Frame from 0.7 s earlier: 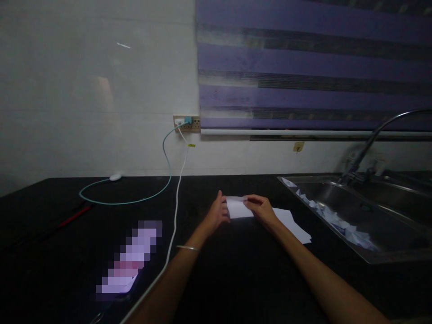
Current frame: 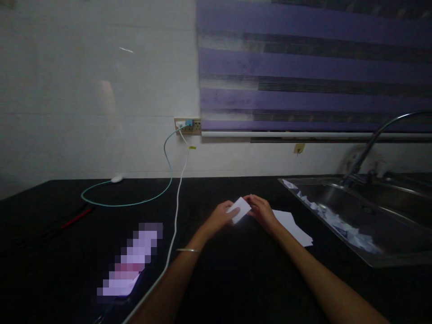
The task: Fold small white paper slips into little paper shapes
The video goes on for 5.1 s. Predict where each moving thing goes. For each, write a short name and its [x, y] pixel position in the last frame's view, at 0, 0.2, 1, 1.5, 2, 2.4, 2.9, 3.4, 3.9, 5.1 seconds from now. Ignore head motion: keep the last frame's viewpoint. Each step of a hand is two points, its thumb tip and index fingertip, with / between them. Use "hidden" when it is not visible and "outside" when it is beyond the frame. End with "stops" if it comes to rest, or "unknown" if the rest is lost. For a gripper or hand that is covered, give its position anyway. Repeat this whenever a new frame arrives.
right hand: [249, 196]/[245, 200] [242, 203]/[242, 209] [242, 204]/[242, 210] [242, 203]/[244, 212] [241, 205]/[243, 214] [241, 205]/[244, 214] [244, 203]/[246, 212] [243, 202]/[245, 213] [241, 205]/[246, 216] [239, 214]/[244, 221]

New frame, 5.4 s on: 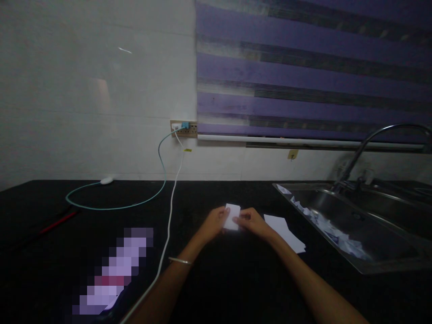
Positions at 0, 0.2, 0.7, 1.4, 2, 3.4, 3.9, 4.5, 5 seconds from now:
small white paper slip: [232, 217] [232, 217] [231, 219] [232, 215] [232, 215] [232, 219] [233, 214] [236, 228] [234, 219]
left hand: [233, 209]/[234, 219] [232, 209]/[233, 220] [232, 208]/[232, 219] [231, 215]/[233, 212] [227, 205]/[232, 211] [235, 219]/[233, 223] [233, 213]/[228, 220] [236, 221]/[230, 230] [233, 216]/[228, 225]
right hand: [233, 219]/[238, 227] [233, 218]/[239, 228] [232, 220]/[239, 229] [234, 217]/[238, 225] [238, 210]/[237, 208] [234, 214]/[235, 215] [236, 210]/[238, 212] [231, 217]/[233, 219] [234, 213]/[234, 216]

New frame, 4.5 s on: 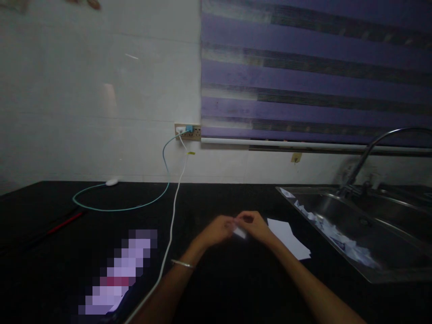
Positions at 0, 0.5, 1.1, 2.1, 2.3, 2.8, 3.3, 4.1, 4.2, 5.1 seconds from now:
small white paper slip: [239, 231] [237, 223] [237, 225] [236, 216] [237, 215] [237, 214] [238, 219] stops
left hand: [239, 225]/[233, 234] [236, 219]/[231, 228] [235, 217]/[231, 225] [234, 212]/[230, 218] [234, 213]/[231, 218] [236, 215]/[233, 220] [237, 219]/[235, 224] [238, 221]/[236, 224] [239, 220]/[236, 225] [240, 220]/[237, 227]
right hand: [234, 220]/[236, 223] [237, 217]/[237, 220] [237, 219]/[237, 222] [234, 224]/[233, 210] [236, 222]/[235, 209] [239, 215]/[239, 217] [239, 215]/[238, 216] [238, 214]/[238, 215] [238, 214]/[240, 214] [238, 213]/[240, 212]

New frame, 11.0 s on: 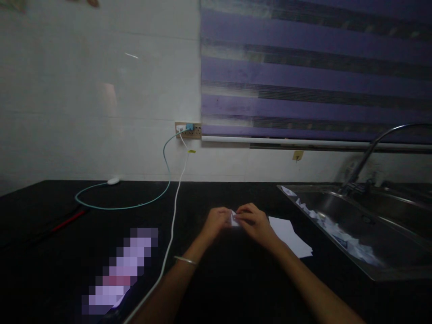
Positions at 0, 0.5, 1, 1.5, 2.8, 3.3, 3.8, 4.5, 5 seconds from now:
left hand: [235, 212]/[233, 216] [237, 213]/[235, 218] [233, 213]/[234, 218] [233, 212]/[235, 218] [238, 211]/[236, 226] [236, 211]/[233, 215] [238, 214]/[238, 219] stops
right hand: [239, 219]/[232, 219] [238, 223]/[232, 223] [237, 216]/[239, 222] [236, 218]/[237, 224] [239, 214]/[239, 214] [238, 214]/[241, 209] [240, 212]/[239, 212] stops

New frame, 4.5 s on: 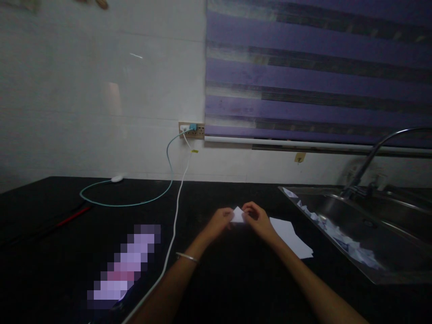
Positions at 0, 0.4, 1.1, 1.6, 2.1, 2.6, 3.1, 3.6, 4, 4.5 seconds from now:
right hand: [242, 214]/[243, 211] [241, 213]/[241, 213] [240, 211]/[243, 208] [241, 212]/[238, 209] [241, 217]/[235, 203] [240, 217]/[234, 203] [241, 216]/[235, 201] [241, 215]/[238, 205] stops

